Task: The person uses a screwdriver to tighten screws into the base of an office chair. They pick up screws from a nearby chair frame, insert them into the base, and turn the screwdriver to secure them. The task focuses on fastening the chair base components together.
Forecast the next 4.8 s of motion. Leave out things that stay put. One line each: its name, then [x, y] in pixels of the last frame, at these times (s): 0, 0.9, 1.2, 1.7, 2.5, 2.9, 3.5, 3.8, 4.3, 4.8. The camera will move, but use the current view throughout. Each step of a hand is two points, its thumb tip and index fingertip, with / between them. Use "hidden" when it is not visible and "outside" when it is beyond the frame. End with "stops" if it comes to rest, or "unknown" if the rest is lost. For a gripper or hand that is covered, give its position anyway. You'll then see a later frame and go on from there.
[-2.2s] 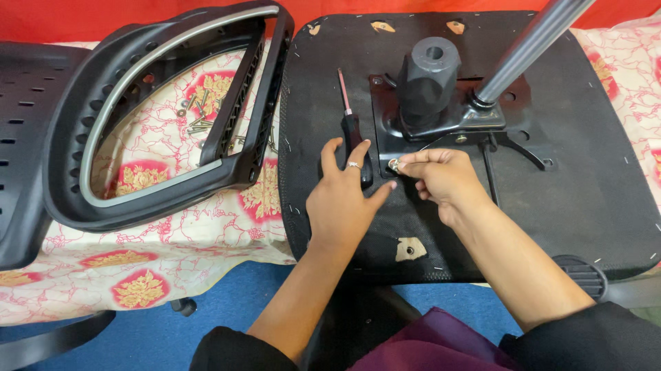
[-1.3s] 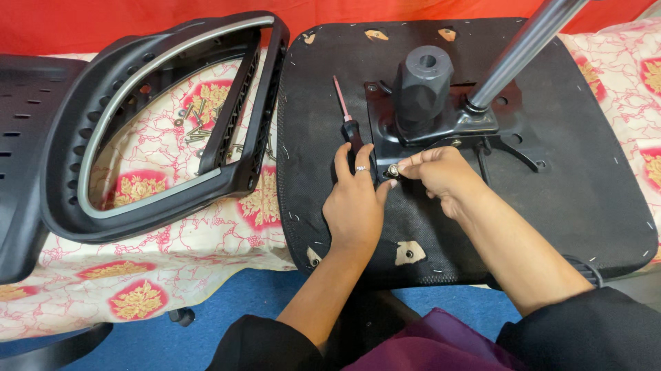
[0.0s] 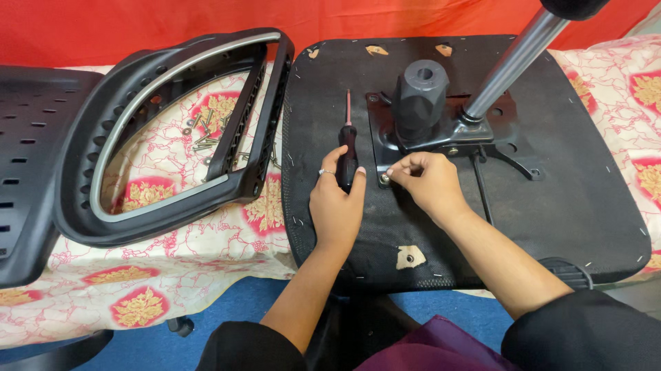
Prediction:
black-handled screwdriver: [348, 141] [437, 101] [489, 94] [455, 126] [446, 126] [435, 120] [440, 111] [434, 115] [438, 114] [439, 111]
left hand: [361, 170]/[343, 150] [380, 162]/[355, 133] [391, 180]/[378, 161] [390, 182]/[383, 173] [390, 182]/[384, 174] [391, 182]/[386, 174] [381, 142]/[374, 119] [382, 124]/[385, 114] [382, 132]/[379, 131] [376, 145]/[384, 136]
right hand: [392, 175]/[393, 174] [418, 113]/[446, 81] [495, 73]/[525, 70] [447, 113]/[478, 92] [431, 119]/[464, 99] [427, 123]/[466, 55] [434, 116]/[462, 52] [431, 120]/[456, 56] [426, 128]/[454, 63] [430, 120]/[461, 58]

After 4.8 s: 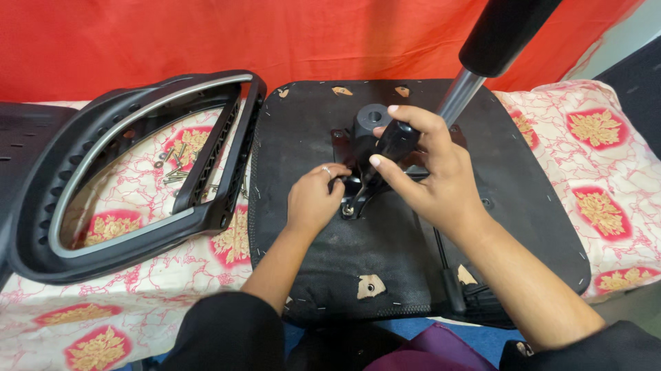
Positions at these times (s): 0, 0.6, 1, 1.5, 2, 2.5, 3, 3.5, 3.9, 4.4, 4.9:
black-handled screwdriver: [383, 156] [376, 154] [378, 155] [385, 150] [393, 150] [391, 152] [394, 149] [397, 149] [392, 154] stops
silver screw with washer: [348, 210] [358, 212] [362, 209] stops
left hand: [341, 181]/[348, 172] [362, 213]/[355, 207] [361, 211]/[353, 205] [363, 212]/[357, 204] stops
right hand: [378, 162]/[397, 112] [382, 139]/[376, 92] [365, 148]/[371, 103] [384, 137]/[386, 98] [394, 134]/[401, 95] [393, 141]/[393, 101] [408, 141]/[395, 107] [402, 145]/[398, 104] [382, 143]/[390, 108] [385, 140]/[393, 112] [385, 141]/[393, 113]

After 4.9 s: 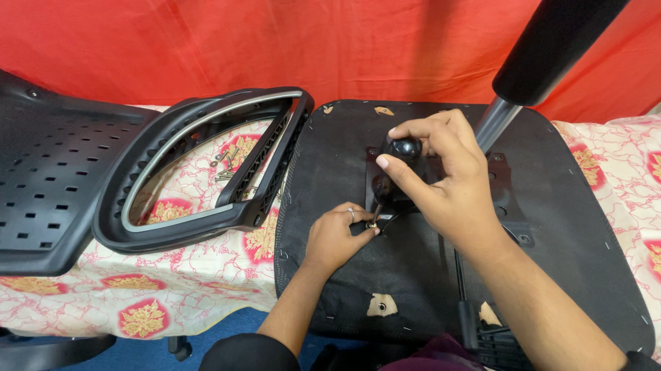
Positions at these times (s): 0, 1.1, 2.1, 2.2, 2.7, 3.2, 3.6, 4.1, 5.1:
right hand: [385, 162]/[395, 136] [383, 167]/[389, 132] [381, 165]/[393, 125] [378, 166]/[389, 135] [377, 164]/[391, 134] [386, 165]/[397, 136] [389, 166]/[391, 130] [392, 166]/[390, 129] [401, 165]/[388, 130]

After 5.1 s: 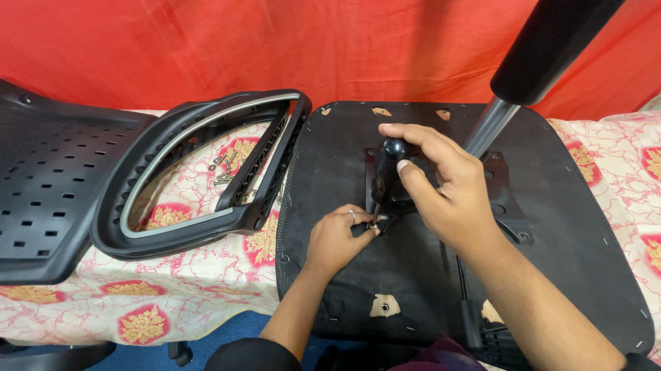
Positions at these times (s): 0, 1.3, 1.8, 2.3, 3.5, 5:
right hand: [403, 165]/[390, 131] [381, 168]/[390, 132] [384, 166]/[385, 132] [392, 165]/[385, 134] [378, 168]/[382, 128] [372, 173]/[373, 132]

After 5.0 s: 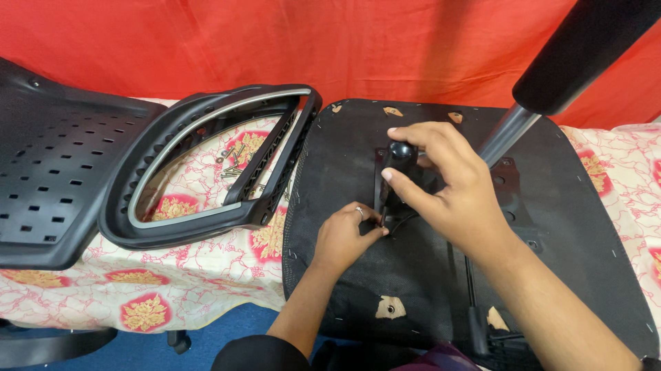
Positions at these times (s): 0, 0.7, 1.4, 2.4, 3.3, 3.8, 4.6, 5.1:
black-handled screwdriver: [393, 178] [391, 179] [390, 177] [385, 185] [383, 186] [383, 188] [386, 195] [380, 191]
right hand: [389, 174]/[393, 134] [401, 164]/[397, 136] [400, 165]/[396, 138] [381, 174]/[393, 141] [394, 175]/[398, 143] [396, 183]/[399, 149] [390, 179]/[407, 149] [385, 173]/[395, 139]

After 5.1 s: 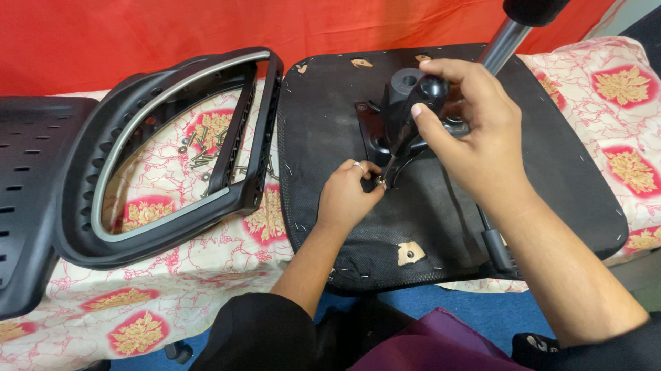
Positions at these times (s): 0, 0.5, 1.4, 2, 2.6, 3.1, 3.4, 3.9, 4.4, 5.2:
right hand: [414, 104]/[422, 64] [420, 111]/[424, 71] [399, 108]/[420, 74] [395, 115]/[417, 81] [397, 112]/[419, 75] [410, 113]/[424, 77] [423, 112]/[432, 79] [421, 119]/[437, 82] [424, 118]/[434, 74] [417, 112]/[431, 73]

